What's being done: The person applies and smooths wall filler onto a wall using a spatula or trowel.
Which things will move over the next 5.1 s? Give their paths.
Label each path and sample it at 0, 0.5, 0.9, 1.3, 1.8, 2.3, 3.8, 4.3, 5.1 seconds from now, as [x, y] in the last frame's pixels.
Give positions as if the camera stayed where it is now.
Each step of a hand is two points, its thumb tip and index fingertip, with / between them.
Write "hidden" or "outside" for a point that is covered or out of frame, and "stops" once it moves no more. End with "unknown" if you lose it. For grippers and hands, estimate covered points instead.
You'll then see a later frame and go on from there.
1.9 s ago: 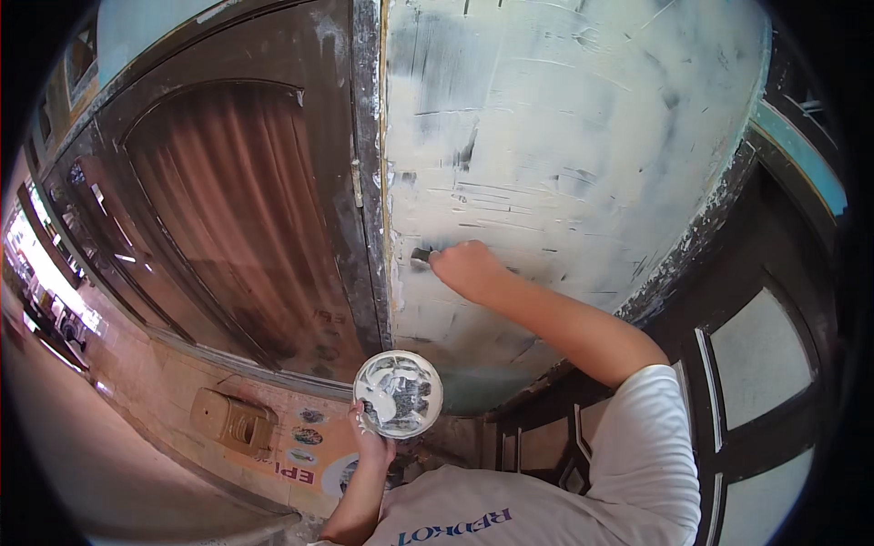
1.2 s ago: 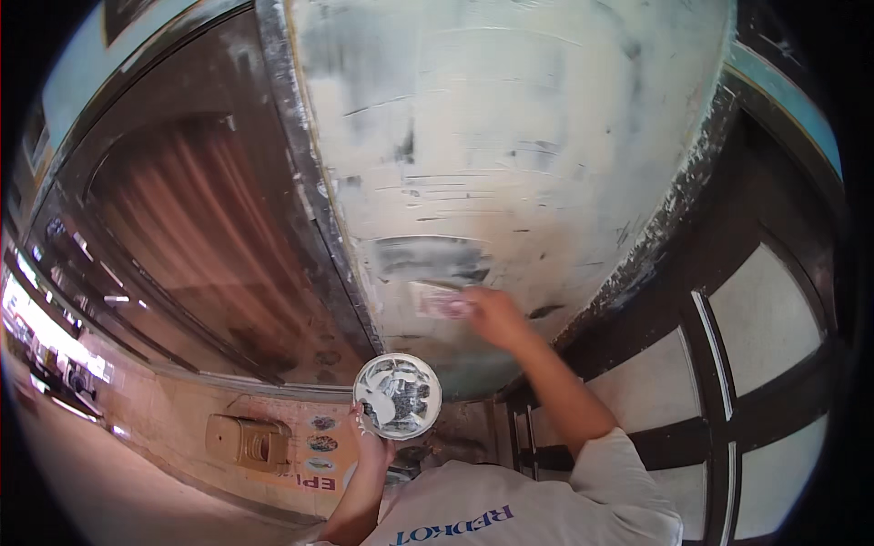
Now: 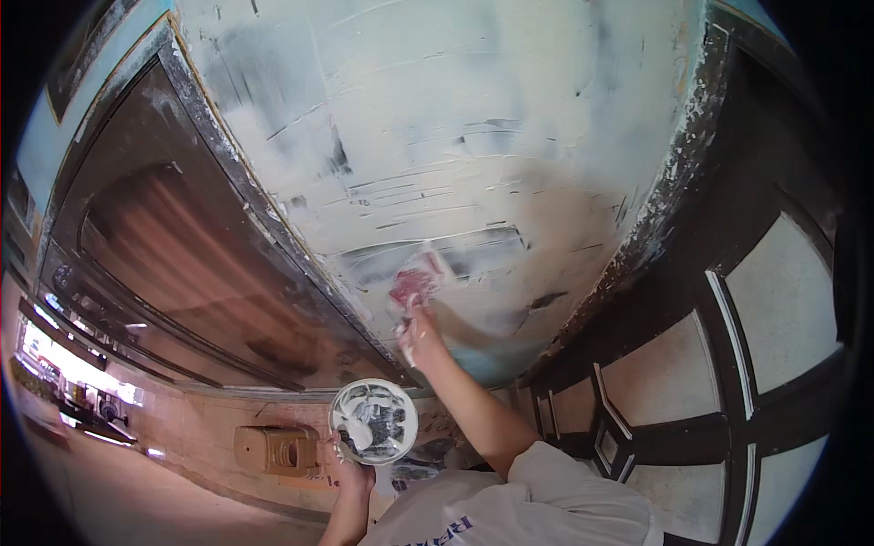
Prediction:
round lid with white filler: [373, 422] [364, 425] [364, 422] [385, 405] [416, 397] [396, 412] [366, 408] [373, 407] [380, 405]
red putty knife: [417, 283] [462, 273] [364, 330] [436, 261] [491, 262] [484, 306] [393, 314] [421, 319] [371, 306]
left hand: [333, 433]/[347, 415] [323, 438]/[337, 420] [324, 435]/[339, 416] [346, 413]/[363, 397] [373, 402]/[388, 385] [356, 421]/[372, 403] [330, 418]/[341, 402] [336, 416]/[346, 401] [340, 418]/[353, 401]
right hand: [414, 300]/[413, 299] [447, 300]/[447, 293] [380, 339]/[380, 324] [462, 268]/[471, 260] [514, 269]/[513, 273] [496, 320]/[493, 309] [410, 327]/[408, 315] [439, 336]/[438, 326] [399, 303]/[397, 294]

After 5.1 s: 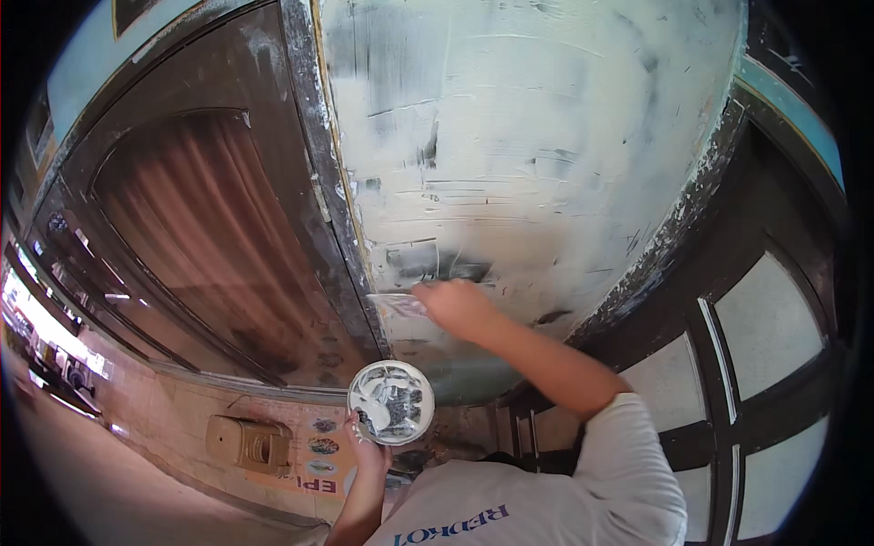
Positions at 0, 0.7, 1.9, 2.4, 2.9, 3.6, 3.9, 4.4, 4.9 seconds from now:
round lid with white filler: [391, 403] [412, 401] [434, 419] [443, 409] [442, 384] [437, 372] [418, 357] [421, 341] [433, 355]
red putty knife: [402, 302] [437, 294] [477, 310] [517, 201] [516, 342] [493, 334] [510, 343] [471, 390] [481, 357]
left hand: [350, 413]/[362, 397] [372, 408]/[384, 394] [398, 439]/[408, 419] [406, 427]/[417, 407] [400, 394]/[411, 375] [389, 378]/[404, 363] [378, 370]/[382, 350] [412, 390]/[381, 343] [422, 398]/[399, 353]
right hand: [429, 302]/[428, 293] [468, 297]/[471, 292] [491, 304]/[491, 303] [543, 204]/[549, 197] [531, 328]/[521, 320] [523, 340]/[524, 331] [528, 338]/[524, 332] [485, 371]/[472, 371] [506, 338]/[498, 340]

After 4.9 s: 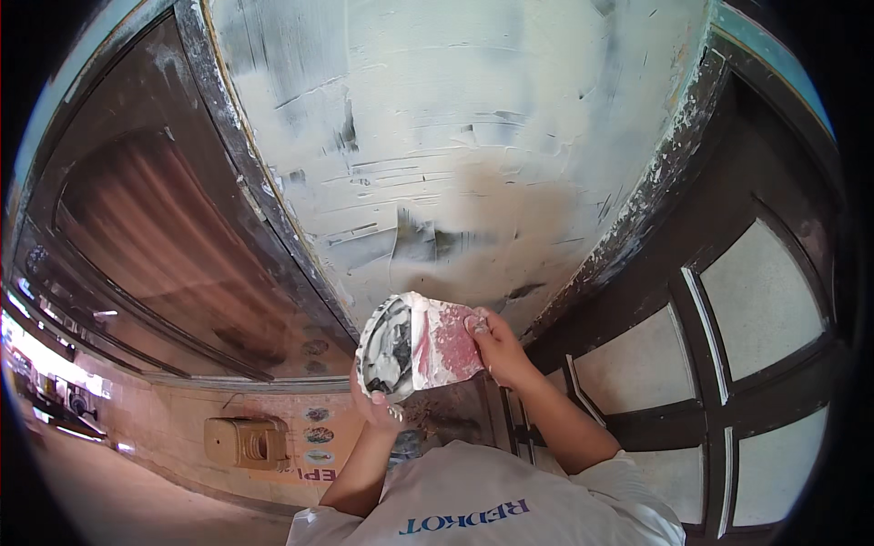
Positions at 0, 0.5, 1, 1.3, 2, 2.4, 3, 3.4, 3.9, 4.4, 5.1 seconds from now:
round lid with white filler: [389, 347] [417, 360] [406, 352] [416, 347] [413, 345] [447, 360] [469, 349] [470, 336] [464, 335] [433, 318] [426, 303]
red putty knife: [445, 343] [435, 332] [426, 324] [438, 324] [464, 320] [484, 346] [517, 319] [541, 314] [564, 229] [618, 86] hidden
left hand: [378, 395]/[356, 345] [381, 367]/[385, 345] [371, 362]/[375, 341] [381, 354]/[383, 335] [375, 359]/[388, 340] [407, 366]/[423, 350] [431, 359]/[443, 342] [431, 351]/[445, 331] [419, 345]/[436, 324] [386, 330]/[402, 310] [379, 312]/[398, 292]
right hand: [470, 321]/[462, 322] [456, 333]/[456, 316] [454, 337]/[447, 316] [460, 340]/[454, 319] [490, 330]/[487, 326] [505, 340]/[491, 336] [537, 331]/[532, 310] [549, 334]/[543, 327] [574, 255]/[569, 245] [637, 119]/[631, 101] outside

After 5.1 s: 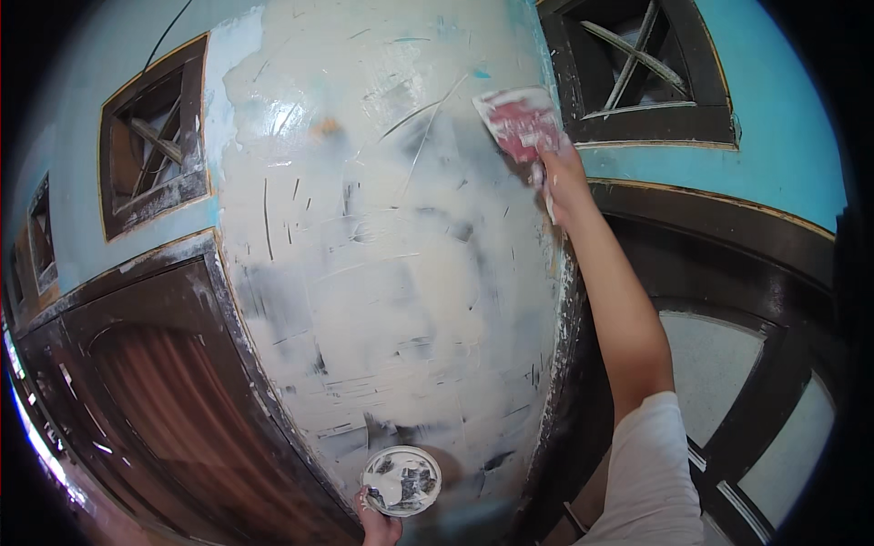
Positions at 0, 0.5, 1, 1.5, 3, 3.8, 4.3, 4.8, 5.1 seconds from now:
round lid with white filler: [402, 480] [384, 484] [391, 484] [391, 485] [414, 513] [412, 522] [396, 536] [400, 544] [409, 534]
red putty knife: [520, 124] [509, 90] [517, 60] [514, 148] [521, 443] [515, 266] [518, 442] [509, 455] [510, 339]
left hand: [362, 488]/[377, 474] [353, 491]/[359, 483] [352, 490]/[363, 480] [350, 491]/[363, 479] [370, 519]/[389, 505] [368, 531]/[383, 517] [355, 544]/[369, 530] outside/[374, 538] [368, 541]/[382, 528]
right hand: [537, 140]/[535, 134] [526, 100]/[549, 91] [538, 70]/[537, 67] [537, 158]/[537, 154] [522, 456]/[529, 447] [521, 283]/[520, 279] [519, 446]/[521, 441] [516, 462]/[517, 453] [521, 350]/[523, 335]

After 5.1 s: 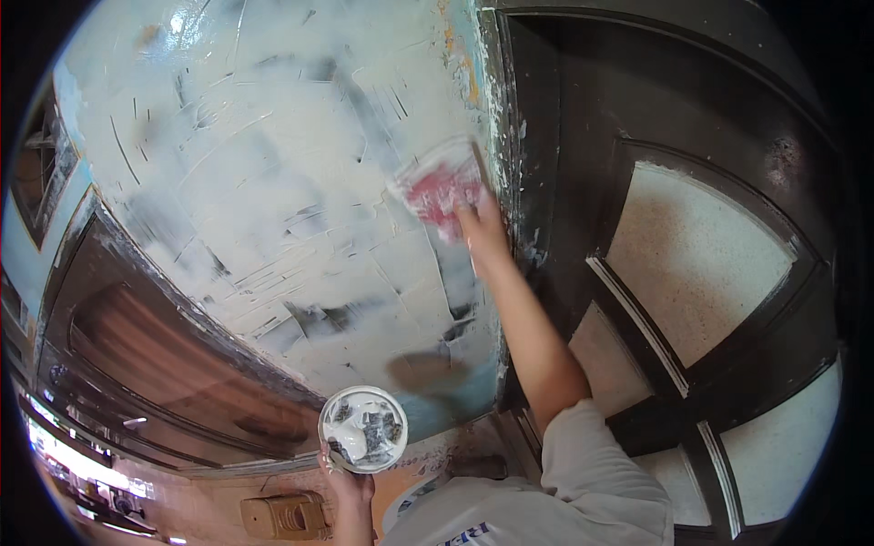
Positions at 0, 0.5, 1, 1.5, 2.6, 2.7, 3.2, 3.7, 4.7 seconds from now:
round lid with white filler: [363, 429] [361, 425] [369, 443] [394, 437] [380, 443] [383, 440] [385, 435] [382, 433] [377, 431]
red putty knife: [441, 188] [466, 283] [475, 348] [471, 286] [484, 371] [477, 352] [471, 322] [447, 291] [460, 349]
left hand: [322, 444]/[337, 425] [318, 440]/[334, 421] [330, 458]/[344, 437] [345, 455]/[362, 437] [339, 448]/[356, 433] [342, 445]/[359, 431] [343, 440]/[363, 426] [340, 442]/[358, 427] [340, 435]/[358, 420]
right hand: [455, 201]/[459, 183] [472, 287]/[474, 283] [485, 352]/[486, 347] [463, 291]/[467, 295] [490, 371]/[491, 369] [487, 355]/[490, 350] [479, 319]/[478, 321] [458, 301]/[461, 296] [471, 353]/[473, 346]

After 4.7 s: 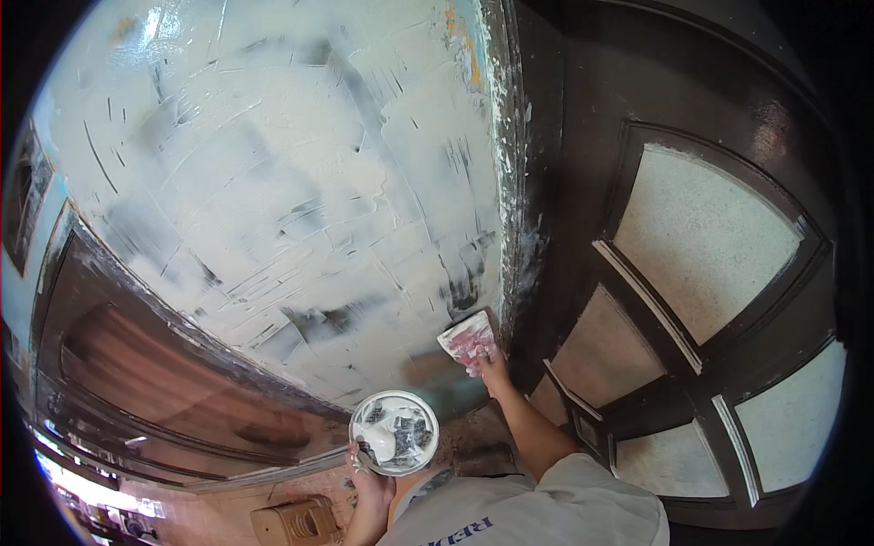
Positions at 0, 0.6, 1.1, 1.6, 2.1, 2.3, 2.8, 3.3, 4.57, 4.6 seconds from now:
round lid with white filler: [393, 433] [394, 430] [402, 424] [408, 418] [412, 420] [418, 417] [411, 389] [410, 402] [338, 410] [338, 413]
red putty knife: [468, 341] [480, 305] [482, 317] [455, 252] [486, 331] [480, 305] [449, 369] [456, 313] [353, 388] [348, 393]
left hand: [355, 440]/[372, 423] [355, 440]/[370, 424] [360, 435]/[376, 418] [365, 429]/[381, 413] [370, 431]/[385, 415] [375, 427]/[388, 410] [368, 405]/[382, 387] [366, 421]/[379, 401] [310, 435]/[311, 410] [311, 433]/[314, 409]
right hand: [480, 344]/[481, 337] [483, 306]/[484, 306] [494, 324]/[493, 316] [467, 263]/[469, 255] [497, 335]/[495, 331] [494, 310]/[493, 302] [463, 348]/[455, 341] [481, 315]/[482, 306] [367, 379]/[366, 367] [363, 383]/[360, 371]

